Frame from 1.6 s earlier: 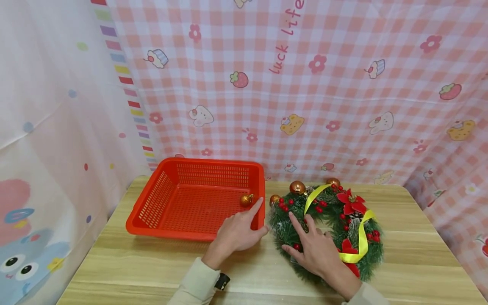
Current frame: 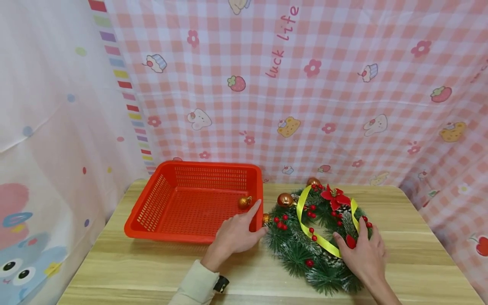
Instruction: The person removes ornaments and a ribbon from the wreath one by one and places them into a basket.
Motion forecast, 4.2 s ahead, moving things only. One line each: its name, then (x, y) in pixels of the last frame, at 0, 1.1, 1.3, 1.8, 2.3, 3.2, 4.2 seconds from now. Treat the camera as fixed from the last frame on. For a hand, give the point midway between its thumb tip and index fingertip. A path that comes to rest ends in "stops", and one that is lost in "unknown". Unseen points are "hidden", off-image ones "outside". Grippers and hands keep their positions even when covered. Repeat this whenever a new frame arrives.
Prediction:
small gold ball ornament: (266, 219) (266, 219) (266, 219) (266, 219) (270, 233) (275, 252) (273, 252)
left hand: (262, 210) (262, 210) (262, 210) (264, 212) (281, 236) (281, 241) (285, 239)
right hand: (342, 221) (337, 213) (336, 212) unknown

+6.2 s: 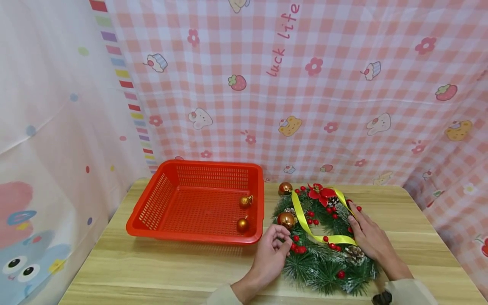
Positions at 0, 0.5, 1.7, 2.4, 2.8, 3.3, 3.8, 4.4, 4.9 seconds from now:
small gold ball ornament: hidden hidden hidden hidden (277, 264) (272, 259) (256, 235) hidden hidden
left hand: (288, 233) (286, 241) (282, 245) (292, 249) (286, 256) (286, 249) (271, 224) (239, 193) (226, 189)

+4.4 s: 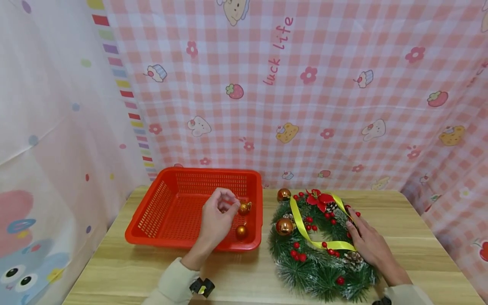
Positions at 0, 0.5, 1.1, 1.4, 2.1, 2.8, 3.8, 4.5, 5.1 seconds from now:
large shiny copper ball ornament: (284, 227) (284, 227) (284, 227) (284, 227) (284, 227) (284, 227) (284, 227) (284, 227) (299, 234)
left hand: (237, 199) (225, 195) (224, 197) (231, 200) (258, 213) (258, 214) (258, 214) (280, 214) (300, 220)

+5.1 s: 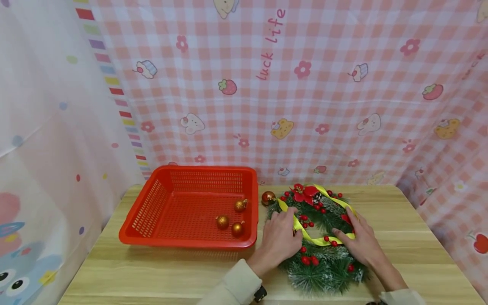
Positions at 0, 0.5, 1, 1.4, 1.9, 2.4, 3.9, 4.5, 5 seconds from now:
left hand: (296, 216) (290, 215) (291, 214) (291, 211) (292, 212) (295, 206) (308, 214) (294, 213) (290, 216)

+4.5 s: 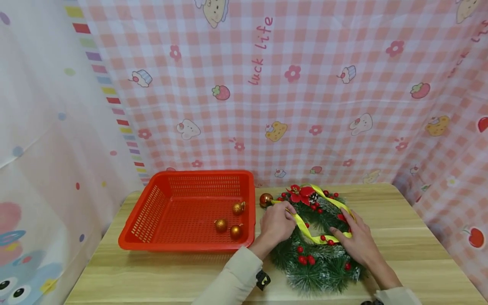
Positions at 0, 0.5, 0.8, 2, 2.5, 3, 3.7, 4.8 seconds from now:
left hand: (291, 214) (287, 216) (287, 214) (301, 205) (303, 208) (307, 217) (302, 216) (293, 220)

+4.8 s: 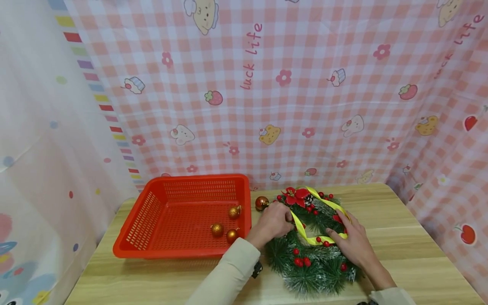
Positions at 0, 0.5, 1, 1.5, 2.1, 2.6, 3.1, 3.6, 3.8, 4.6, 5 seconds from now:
yellow satin ribbon: (302, 231) (302, 231) (302, 231) (295, 226) (293, 225) (293, 223) (314, 208) (316, 213) stops

